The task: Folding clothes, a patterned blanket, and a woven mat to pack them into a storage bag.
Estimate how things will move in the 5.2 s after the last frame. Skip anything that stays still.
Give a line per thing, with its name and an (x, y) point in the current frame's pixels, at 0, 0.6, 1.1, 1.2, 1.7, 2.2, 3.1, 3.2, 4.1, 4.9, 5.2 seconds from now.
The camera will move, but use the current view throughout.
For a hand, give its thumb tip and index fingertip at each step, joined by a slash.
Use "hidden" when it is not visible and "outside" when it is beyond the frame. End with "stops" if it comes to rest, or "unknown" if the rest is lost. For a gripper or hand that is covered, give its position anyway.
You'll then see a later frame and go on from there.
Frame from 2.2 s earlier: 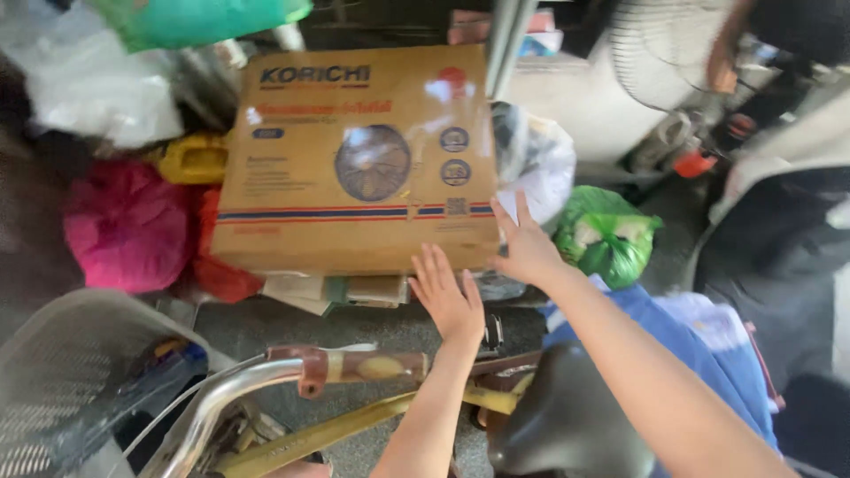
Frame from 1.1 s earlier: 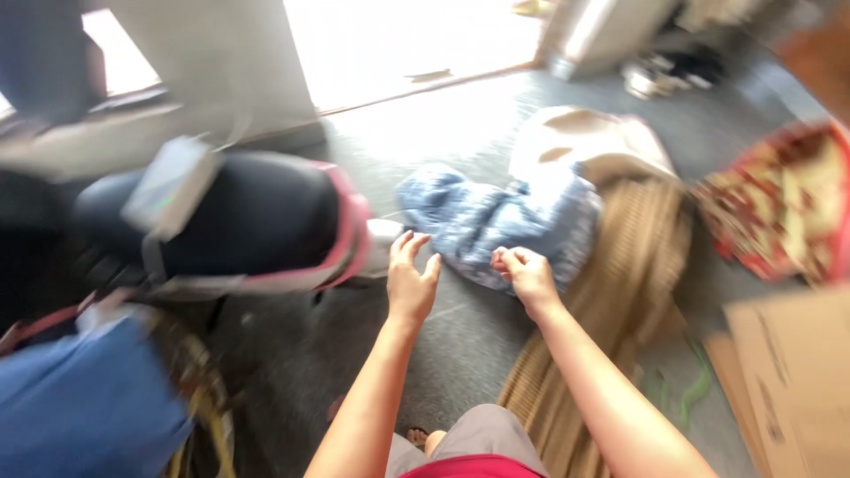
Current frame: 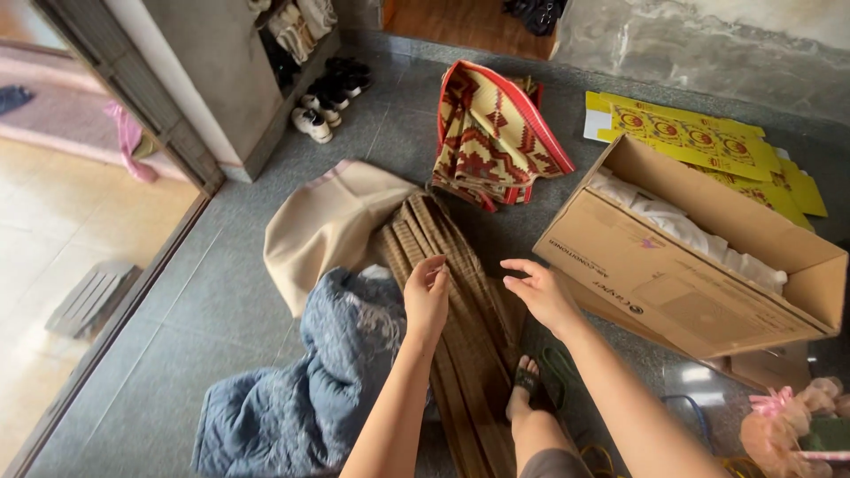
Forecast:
red and yellow patterned woven mat: (494, 135) (494, 135) (494, 135) (494, 135) (494, 135) (484, 127) (482, 117) (486, 114) (495, 65) (461, 128) (450, 165)
left hand: (444, 267)/(442, 256) (554, 117)/(551, 115) (559, 48)/(559, 51) (544, 36)/(542, 45) (498, 26)/(499, 29) (478, 40)/(476, 49) (475, 66)/(468, 75) (478, 59)/(470, 74) outside (478, 41)/(459, 39) (474, 80)/(465, 45)
right hand: (506, 282)/(500, 265) (595, 133)/(588, 129) (605, 72)/(600, 73) (595, 53)/(589, 54) (551, 30)/(548, 34) (505, 67)/(504, 71) (484, 82)/(484, 81) (491, 80)/(491, 81) outside (493, 23)/(464, 7) (500, 38)/(489, 41)

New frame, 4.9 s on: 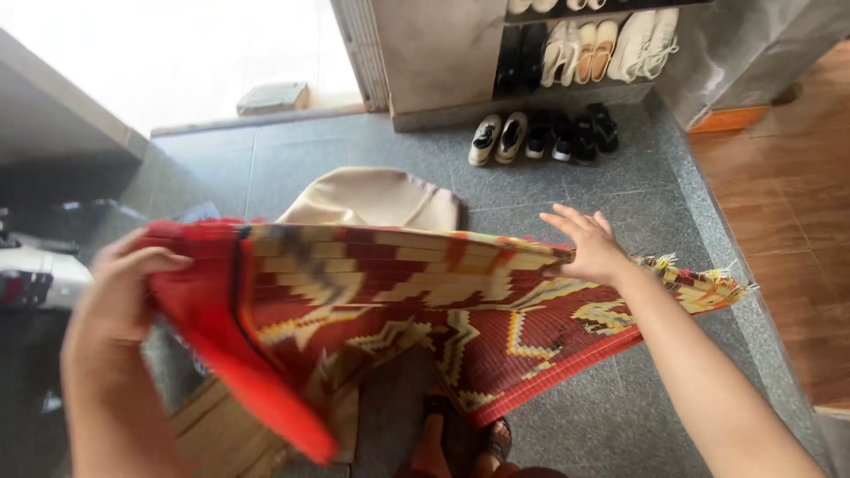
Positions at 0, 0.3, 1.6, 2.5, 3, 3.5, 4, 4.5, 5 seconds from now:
red and yellow patterned woven mat: (412, 299) (413, 305) (510, 264) (663, 273) (606, 310) (611, 309) (612, 293) (592, 312) (587, 309)
left hand: (178, 261)/(182, 232) (168, 282)/(109, 245) (373, 129)/(373, 129) (661, 158)/(633, 145) (644, 266)/(612, 240) (648, 322)/(640, 319) (737, 339)/(714, 367) (666, 198)/(598, 176) (625, 195)/(597, 154)
right hand: (553, 273)/(543, 213) (576, 297)/(565, 282) (761, 285)/(779, 275) outside (708, 281)/(747, 281) (696, 366)/(730, 316) (705, 409)/(797, 326) (713, 411)/(713, 346) (714, 452)/(809, 374)

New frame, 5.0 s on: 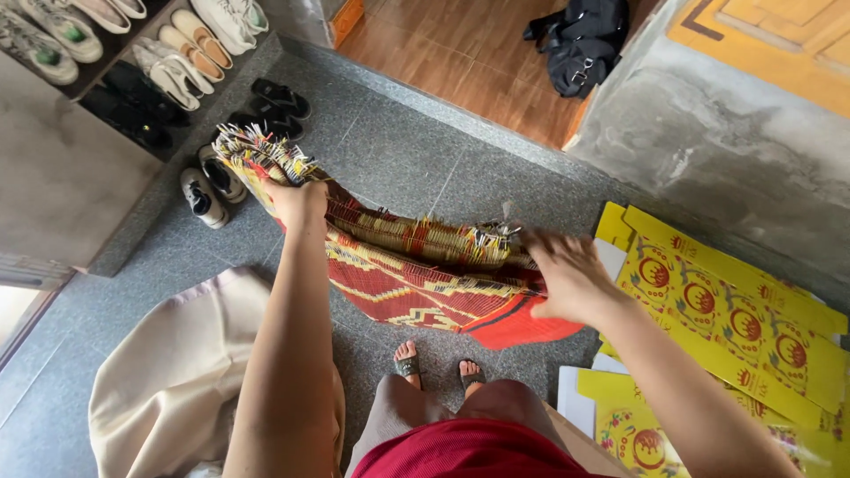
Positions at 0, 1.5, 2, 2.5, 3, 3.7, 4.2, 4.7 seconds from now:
red and yellow patterned woven mat: (405, 266) (360, 276) (344, 272) (320, 288) (307, 330) outside outside hidden
left hand: (321, 191)/(265, 180) (427, 272)/(378, 178) (355, 260)/(345, 208) (330, 281)/(337, 239) (284, 317)/(281, 282) outside outside outside
right hand: (533, 314)/(520, 214) (413, 227)/(410, 213) (407, 275)/(413, 190) (371, 268)/(346, 209) (334, 300)/(312, 282) outside outside unknown

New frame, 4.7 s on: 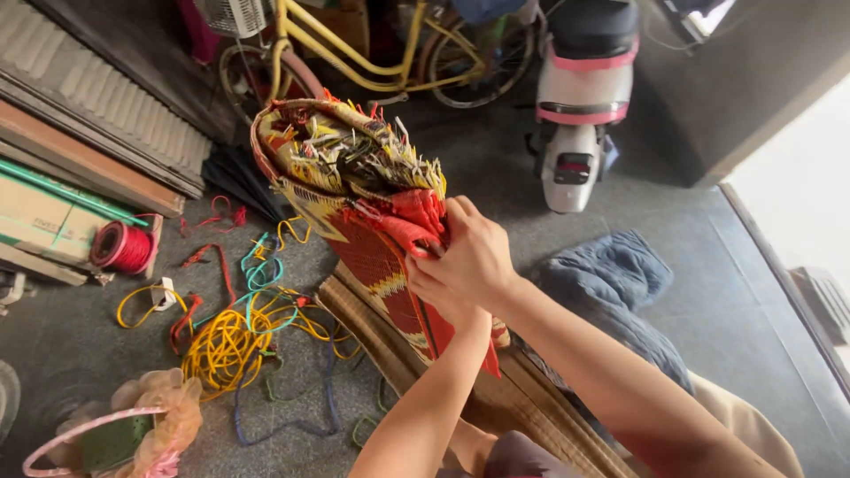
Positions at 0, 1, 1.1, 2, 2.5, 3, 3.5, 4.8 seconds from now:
red and yellow patterned woven mat: (372, 226) (404, 49) (415, 33) outside outside outside outside outside
left hand: (467, 255)/(413, 253) outside outside outside outside outside outside outside
right hand: (415, 253)/(446, 224) (426, 82)/(441, 60) (434, 48)/(448, 24) outside outside outside outside outside

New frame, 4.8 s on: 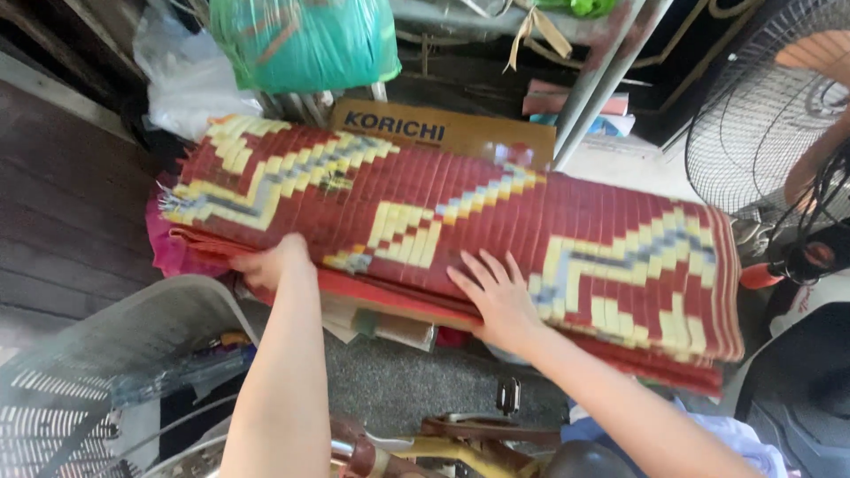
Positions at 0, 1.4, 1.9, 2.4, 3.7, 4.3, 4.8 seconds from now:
red and yellow patterned woven mat: (445, 239) (455, 171) (455, 171) hidden hidden hidden hidden
left hand: (299, 246)/(244, 277) (472, 291)/(462, 243) outside outside unknown
right hand: (476, 335)/(450, 269) (485, 311)/(493, 271) outside outside unknown

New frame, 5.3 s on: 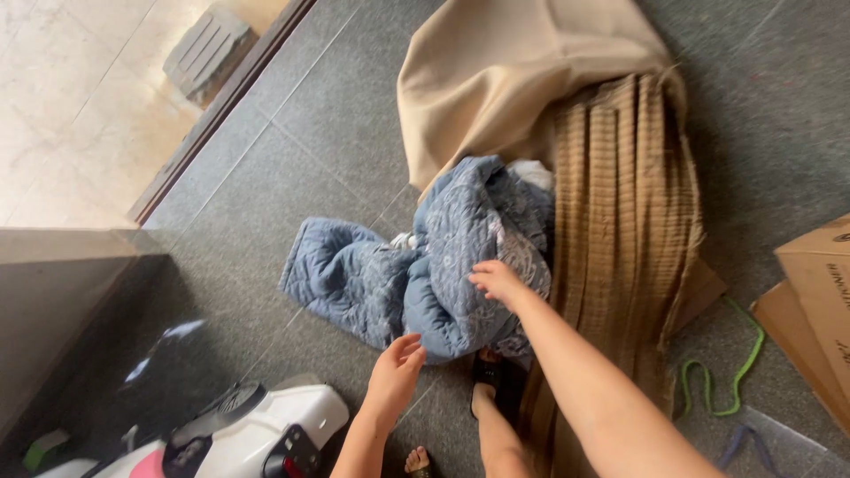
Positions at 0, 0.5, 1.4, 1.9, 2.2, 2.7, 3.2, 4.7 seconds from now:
blue patterned quilted blanket: (432, 266) (443, 270) (439, 350) (368, 352) outside outside (372, 453) outside
left hand: (426, 348)/(424, 335) (418, 337)/(416, 323) (411, 469)/(427, 425) unknown
right hand: (474, 276)/(474, 268) (486, 268)/(494, 251) (547, 370)/(536, 371) (636, 371)/(616, 372) unknown

